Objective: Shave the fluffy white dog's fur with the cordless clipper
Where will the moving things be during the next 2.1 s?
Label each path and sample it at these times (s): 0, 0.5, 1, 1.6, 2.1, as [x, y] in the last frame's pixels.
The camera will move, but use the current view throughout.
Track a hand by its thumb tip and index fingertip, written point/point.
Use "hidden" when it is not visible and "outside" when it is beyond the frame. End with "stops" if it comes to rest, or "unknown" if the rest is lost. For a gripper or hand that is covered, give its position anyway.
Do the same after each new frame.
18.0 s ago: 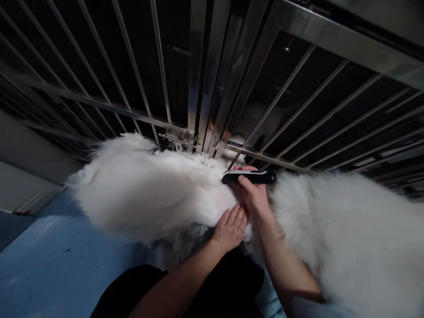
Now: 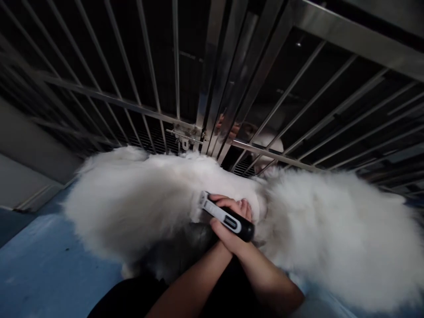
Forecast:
black and white cordless clipper: hidden [307, 219] [295, 211] [240, 191] [175, 198]

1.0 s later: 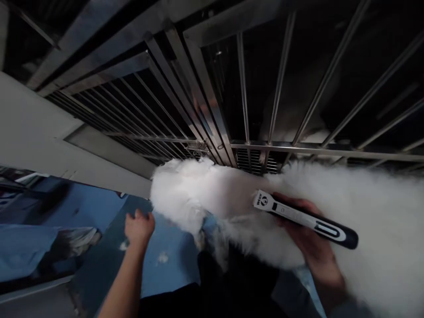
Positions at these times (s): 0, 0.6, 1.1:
black and white cordless clipper: [305, 219] [233, 196] [184, 203]
left hand: [155, 209]/[155, 201] [208, 182]/[205, 176] [192, 173]/[190, 165]
right hand: [303, 227]/[294, 205] [221, 199]/[231, 190] [174, 202]/[184, 193]

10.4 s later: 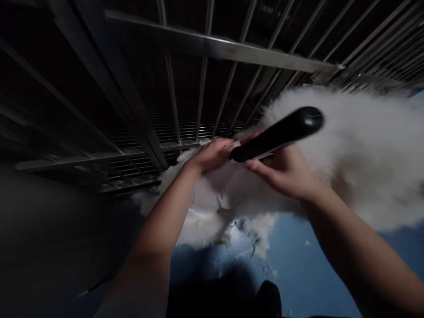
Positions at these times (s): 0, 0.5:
black and white cordless clipper: [276, 135] [249, 164]
right hand: [242, 171]/[246, 151] [230, 188]/[235, 168]

